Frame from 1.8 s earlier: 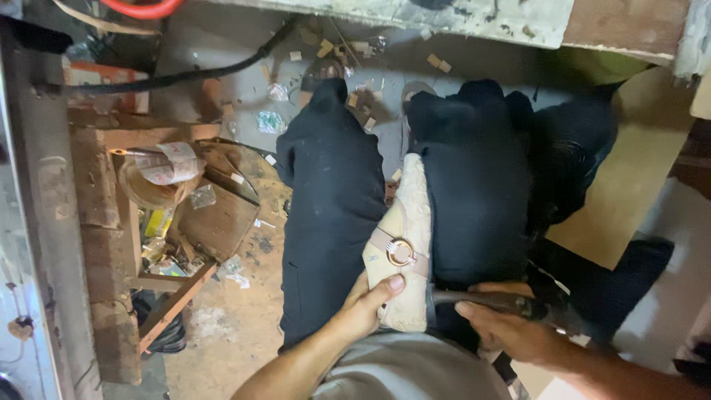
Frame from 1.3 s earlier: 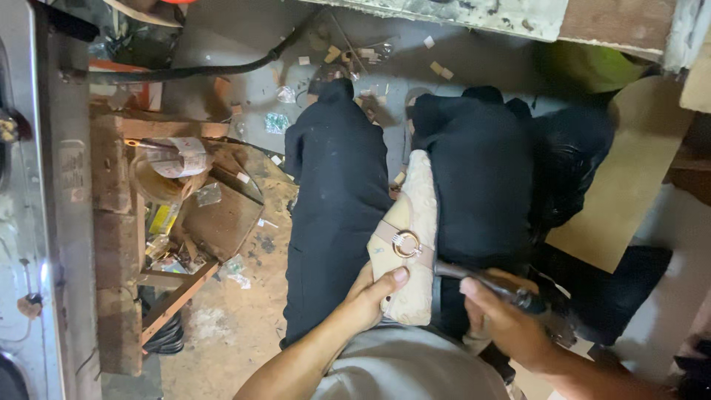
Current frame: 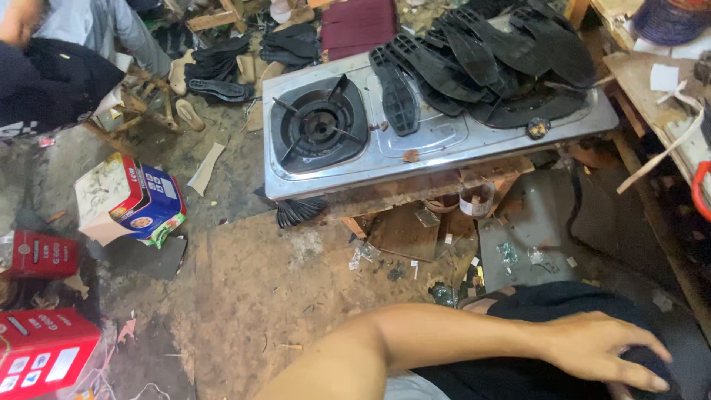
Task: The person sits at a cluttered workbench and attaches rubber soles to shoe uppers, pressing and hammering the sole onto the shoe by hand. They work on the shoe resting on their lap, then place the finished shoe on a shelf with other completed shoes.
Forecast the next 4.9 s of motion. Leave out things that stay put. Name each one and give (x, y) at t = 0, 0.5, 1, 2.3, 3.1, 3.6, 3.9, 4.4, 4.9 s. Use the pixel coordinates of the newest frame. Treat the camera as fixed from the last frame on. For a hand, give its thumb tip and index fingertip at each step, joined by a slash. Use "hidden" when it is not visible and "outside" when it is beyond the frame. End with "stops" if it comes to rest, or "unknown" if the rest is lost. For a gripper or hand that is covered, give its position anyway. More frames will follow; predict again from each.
beige shoe with gold ring buckle: (650, 372) (663, 353) outside outside outside outside outside outside outside
left hand: (655, 389)/(661, 365) (665, 389)/(673, 365) outside/(675, 387) outside outside outside outside outside outside

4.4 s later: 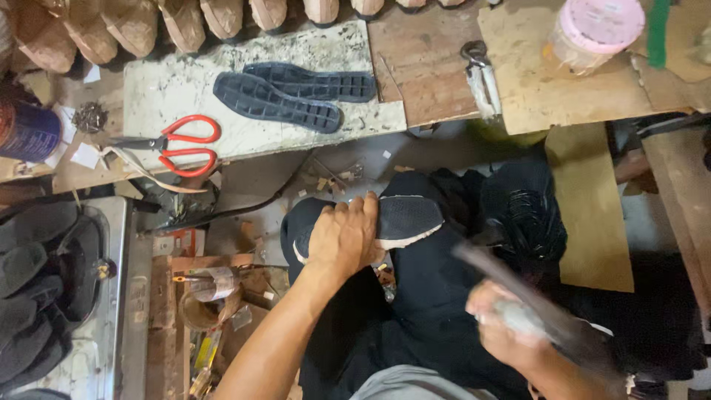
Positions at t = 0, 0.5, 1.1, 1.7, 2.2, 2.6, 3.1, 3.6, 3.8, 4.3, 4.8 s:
beige shoe with gold ring buckle: (375, 224) (374, 218) (351, 265) (376, 336) (365, 313) (375, 326) (379, 332) (384, 312) (378, 314) (379, 312) (380, 320)
hammer with white wrapped handle: (524, 313) (485, 244) (457, 95) (441, 114) stops
left hand: (375, 250)/(367, 196) (377, 246)/(366, 188) (363, 298)/(350, 230) (369, 343)/(398, 311) (349, 353)/(371, 316) (349, 353)/(383, 329) (360, 356)/(383, 332) (373, 337)/(395, 325) (362, 324)/(400, 323) (368, 327)/(389, 315) (371, 353)/(377, 321)
right hand: (463, 305)/(467, 283) (471, 269)/(477, 260) (459, 126)/(471, 88) (399, 291)/(377, 265) (402, 253)/(400, 235) (406, 265)/(405, 241) (396, 272)/(394, 251) (405, 260)/(399, 240) (399, 251)/(396, 238) (398, 256)/(390, 245) (398, 265)/(391, 251)

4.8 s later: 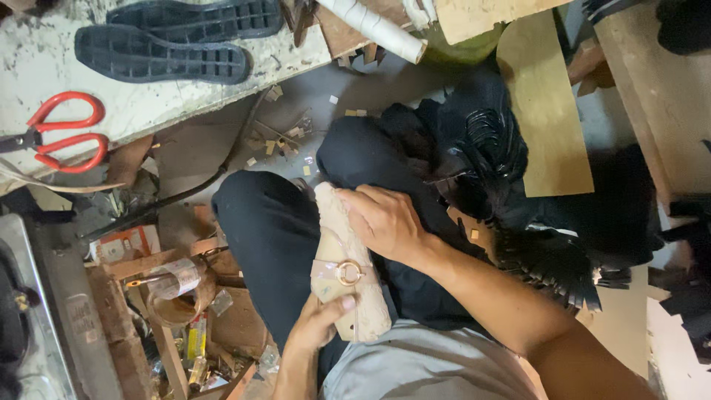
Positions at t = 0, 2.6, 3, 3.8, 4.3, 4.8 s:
beige shoe with gold ring buckle: (347, 267) outside hidden outside stops
left hand: (347, 301)/(349, 267) outside outside unknown

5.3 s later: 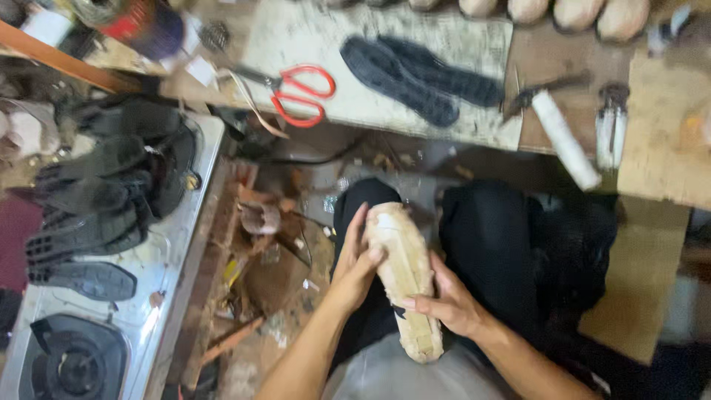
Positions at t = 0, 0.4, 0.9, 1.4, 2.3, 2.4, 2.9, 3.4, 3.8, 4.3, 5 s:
beige shoe with gold ring buckle: (403, 280) (420, 302) (434, 314) (437, 313) (426, 305) (424, 305) (427, 294) (418, 293) (405, 275) (407, 271) (419, 291)
black rubber sole: (398, 81) (398, 81) (398, 81) (398, 81) (398, 81) (398, 81) (398, 81) (398, 81) (398, 81) (398, 73) (458, 316)
left hand: (381, 255)/(370, 214) (416, 268)/(407, 226) (433, 287)/(417, 225) (439, 284)/(430, 227) (427, 269)/(424, 227) (417, 253)/(427, 236) (405, 241)/(423, 234) (391, 231)/(413, 231) (371, 224)/(402, 221) (372, 220)/(400, 211) (388, 248)/(419, 234)
right hand: (412, 297)/(407, 248) (443, 280)/(424, 270) (461, 247)/(437, 248) (451, 257)/(437, 254) (446, 308)/(455, 267) (445, 308)/(453, 267) (450, 296)/(451, 262) (437, 297)/(446, 257) (424, 178)/(426, 154) (415, 87)/(409, 62) (474, 320)/(462, 312)

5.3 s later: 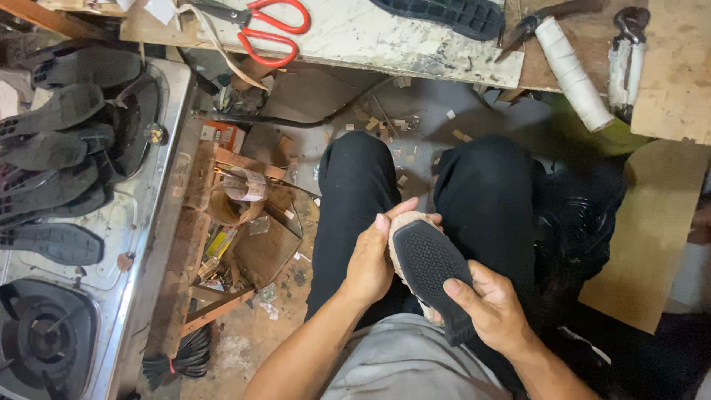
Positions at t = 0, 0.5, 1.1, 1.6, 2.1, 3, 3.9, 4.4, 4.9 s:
beige shoe with gold ring buckle: (413, 267) (409, 269) (400, 271) (386, 290) (396, 305) (419, 251) (434, 225) (432, 241) (409, 267)
black rubber sole: (435, 278) (434, 281) (408, 294) (381, 307) (392, 322) (422, 272) (432, 247) (431, 262) (414, 294)
left hand: (379, 214)/(417, 200) (399, 243)/(416, 211) (386, 266)/(390, 239) (357, 288)/(362, 276) (368, 308)/(370, 291) (384, 281)/(377, 257) (431, 232)/(421, 215) (434, 260)/(446, 203) (410, 300)/(407, 254)
right hand: (450, 282)/(437, 281) (445, 286)/(435, 288) (419, 307)/(419, 305) (407, 330)/(412, 320) (419, 334)/(433, 330) (459, 283)/(474, 240) (452, 239)/(464, 218) (449, 266)/(458, 244) (428, 309)/(437, 287)

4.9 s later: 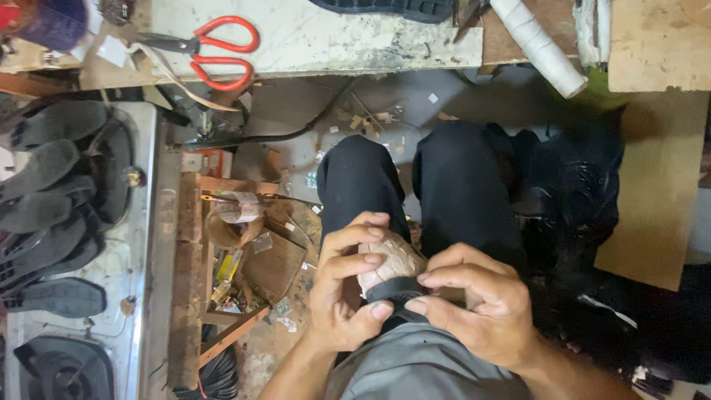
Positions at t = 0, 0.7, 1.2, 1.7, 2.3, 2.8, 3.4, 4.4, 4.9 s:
beige shoe with gold ring buckle: (391, 267) (368, 297) (368, 306) (372, 303) (373, 311) (398, 311) (396, 323) (394, 267) (399, 279)
black rubber sole: (397, 296) (371, 321) (369, 333) (376, 328) (386, 336) (411, 330) (418, 338) (371, 274) (370, 288)
left hand: (394, 302)/(383, 256) (354, 329)/(343, 293) (359, 338)/(342, 311) (361, 334)/(343, 314) (359, 364)/(364, 303) (404, 346)/(409, 290) (407, 356)/(412, 301) (352, 270)/(361, 192) (373, 255)/(360, 204)
right hand: (420, 306)/(424, 283) (397, 326)/(399, 306) (388, 335)/(400, 325) (398, 327)/(412, 316) (406, 336)/(411, 296) (436, 332)/(444, 311) (437, 340)/(438, 315) (429, 313)/(401, 266) (420, 319)/(421, 280)

